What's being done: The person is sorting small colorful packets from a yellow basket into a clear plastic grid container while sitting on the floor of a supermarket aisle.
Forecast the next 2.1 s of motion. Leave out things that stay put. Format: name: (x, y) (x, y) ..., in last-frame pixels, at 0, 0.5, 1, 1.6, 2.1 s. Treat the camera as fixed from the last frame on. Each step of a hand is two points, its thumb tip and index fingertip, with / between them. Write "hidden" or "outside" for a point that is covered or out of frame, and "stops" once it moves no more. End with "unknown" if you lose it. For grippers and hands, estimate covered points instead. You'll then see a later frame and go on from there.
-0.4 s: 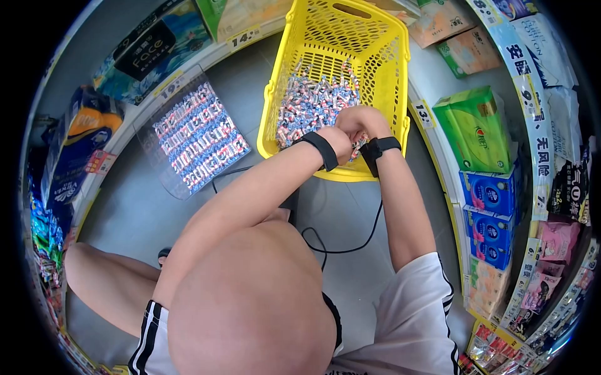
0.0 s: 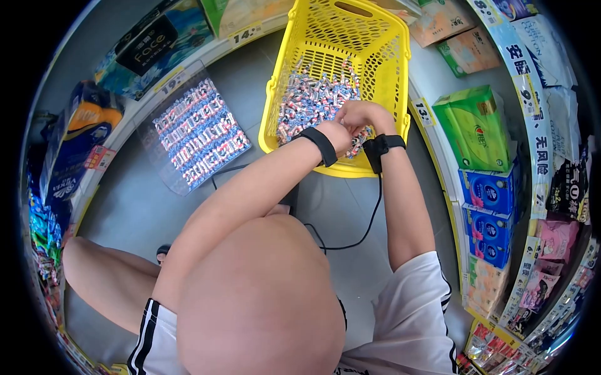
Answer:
small blue and white candy packets: hidden (333, 106) (302, 93) (216, 103) (194, 131)
left hand: (336, 145)/(339, 138) (326, 139)/(328, 136) (290, 129)/(298, 120) (216, 126)/(220, 118) (199, 154)/(198, 143)
right hand: (346, 125)/(334, 126) (338, 114)/(326, 111) (297, 100)/(296, 93) (217, 105)/(225, 86) (193, 128)/(196, 117)

